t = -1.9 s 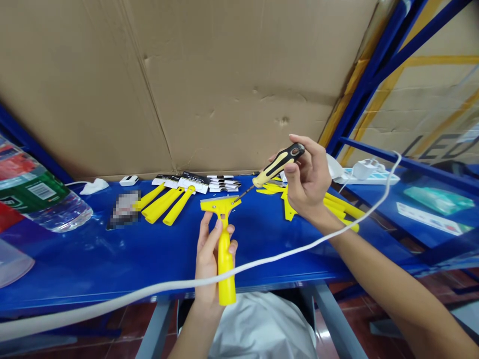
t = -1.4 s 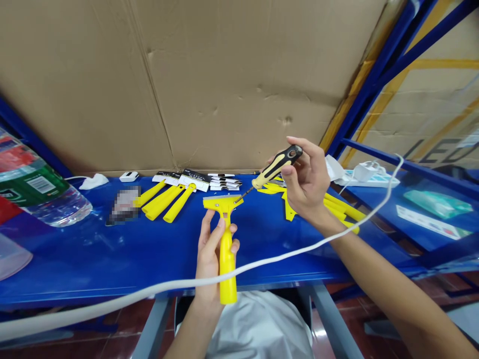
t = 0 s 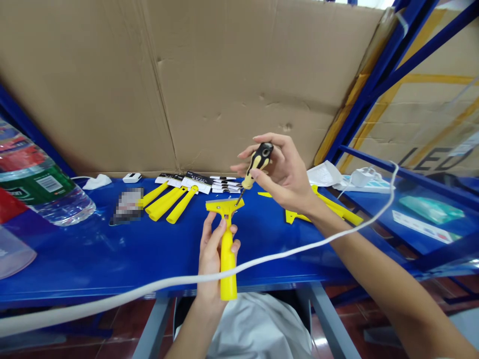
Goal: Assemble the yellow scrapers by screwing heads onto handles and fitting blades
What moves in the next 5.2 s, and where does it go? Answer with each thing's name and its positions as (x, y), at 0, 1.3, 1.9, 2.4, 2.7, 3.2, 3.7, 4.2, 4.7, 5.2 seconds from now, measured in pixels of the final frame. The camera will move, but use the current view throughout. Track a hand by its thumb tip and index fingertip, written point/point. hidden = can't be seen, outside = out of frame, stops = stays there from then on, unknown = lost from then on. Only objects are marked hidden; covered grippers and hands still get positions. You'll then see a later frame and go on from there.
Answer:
black and yellow screwdriver: (254, 170) (248, 168) (255, 166) (259, 168) (261, 170) (262, 169) (257, 170) (261, 169) (262, 172) (263, 174)
right hand: (250, 182)/(253, 137) (244, 177)/(245, 140) (254, 172)/(249, 134) (260, 177)/(257, 139) (253, 184)/(257, 143) (255, 186)/(260, 137) (258, 179)/(256, 139) (259, 180)/(260, 137) (257, 183)/(260, 143) (256, 188)/(259, 144)

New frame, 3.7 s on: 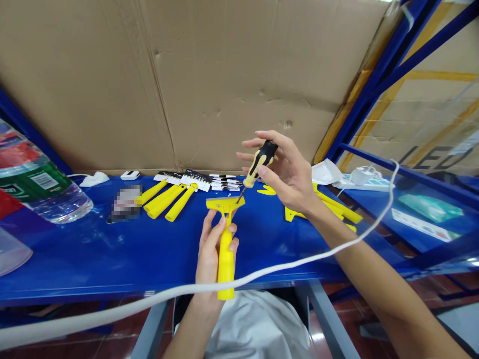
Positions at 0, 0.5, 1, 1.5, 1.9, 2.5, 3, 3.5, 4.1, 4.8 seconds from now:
right hand: (258, 176)/(256, 136) (259, 177)/(261, 133) (257, 181)/(260, 140) (256, 185)/(259, 140) (256, 184)/(260, 134) (257, 181)/(257, 137) (250, 189)/(253, 142) (258, 182)/(255, 144) (265, 177)/(258, 142) (251, 187)/(260, 132)

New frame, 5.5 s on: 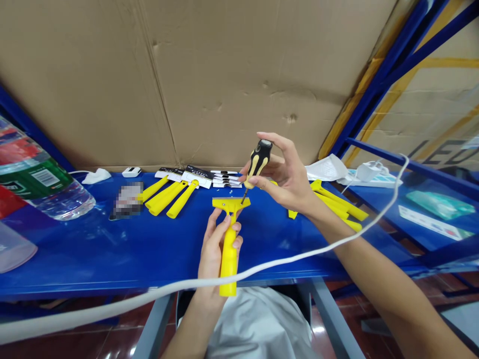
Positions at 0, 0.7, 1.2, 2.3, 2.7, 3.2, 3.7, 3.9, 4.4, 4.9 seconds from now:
black and yellow screwdriver: (256, 167) (257, 164) (258, 164) (261, 163) (265, 163) (264, 175) (261, 177) (259, 179) (258, 168) (253, 167)
right hand: (253, 191)/(257, 133) (250, 188)/(262, 129) (250, 195)/(263, 131) (250, 187)/(269, 132) (250, 189)/(279, 128) (248, 201)/(284, 151) (245, 203)/(280, 156) (244, 204)/(278, 156) (256, 191)/(277, 132) (240, 191)/(264, 128)

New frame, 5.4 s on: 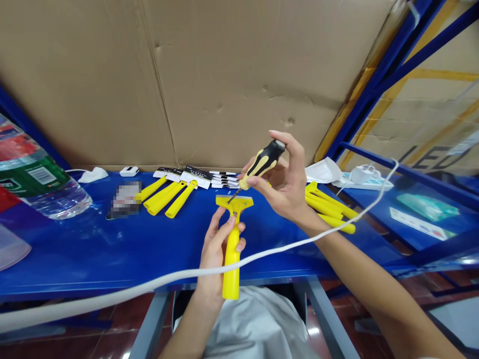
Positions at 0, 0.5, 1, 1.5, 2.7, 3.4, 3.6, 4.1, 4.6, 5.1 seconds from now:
black and yellow screwdriver: (258, 168) (264, 169) (265, 167) (265, 168) (264, 170) (266, 173) (267, 171) (268, 173) (267, 171) (262, 169)
right hand: (246, 198)/(272, 129) (246, 196)/(282, 134) (250, 192)/(281, 132) (254, 189)/(280, 132) (254, 193)/(277, 129) (248, 194)/(268, 145) (247, 193)/(274, 138) (250, 195)/(274, 138) (252, 195)/(283, 127) (252, 193)/(280, 128)

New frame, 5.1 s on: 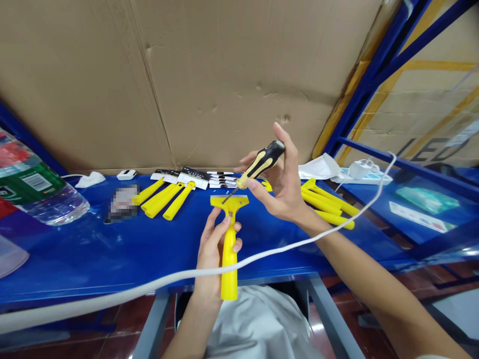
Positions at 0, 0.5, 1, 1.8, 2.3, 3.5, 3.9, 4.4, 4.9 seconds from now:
right hand: (247, 192)/(273, 126) (246, 194)/(269, 131) (242, 196)/(268, 130) (244, 189)/(268, 129) (243, 193)/(266, 131) (239, 201)/(262, 135) (241, 196)/(266, 133) (242, 201)/(264, 140) (241, 190)/(271, 138)

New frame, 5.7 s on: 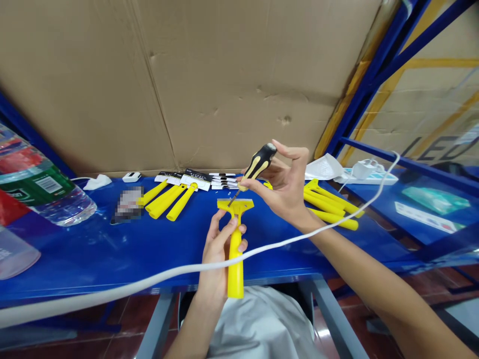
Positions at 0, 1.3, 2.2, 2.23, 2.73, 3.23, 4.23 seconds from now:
yellow scraper: (236, 245) (225, 223) (214, 187) (214, 185) (205, 186) (203, 185) (206, 177)
black and yellow screwdriver: (254, 169) (254, 201) stops
black and white blade sleeve: hidden hidden hidden hidden hidden (225, 167) (222, 186)
left hand: (239, 217)/(225, 208) (227, 196)/(214, 192) (219, 177)/(226, 182) (218, 176)/(224, 182) (211, 177)/(215, 181) (208, 176)/(213, 179) (217, 182)/(213, 175)
right hand: (239, 196)/(270, 144) (261, 201)/(249, 202) (218, 160)/(220, 161) (218, 160)/(220, 159) (222, 172)/(235, 171) (223, 171)/(228, 164) (234, 184)/(242, 185)

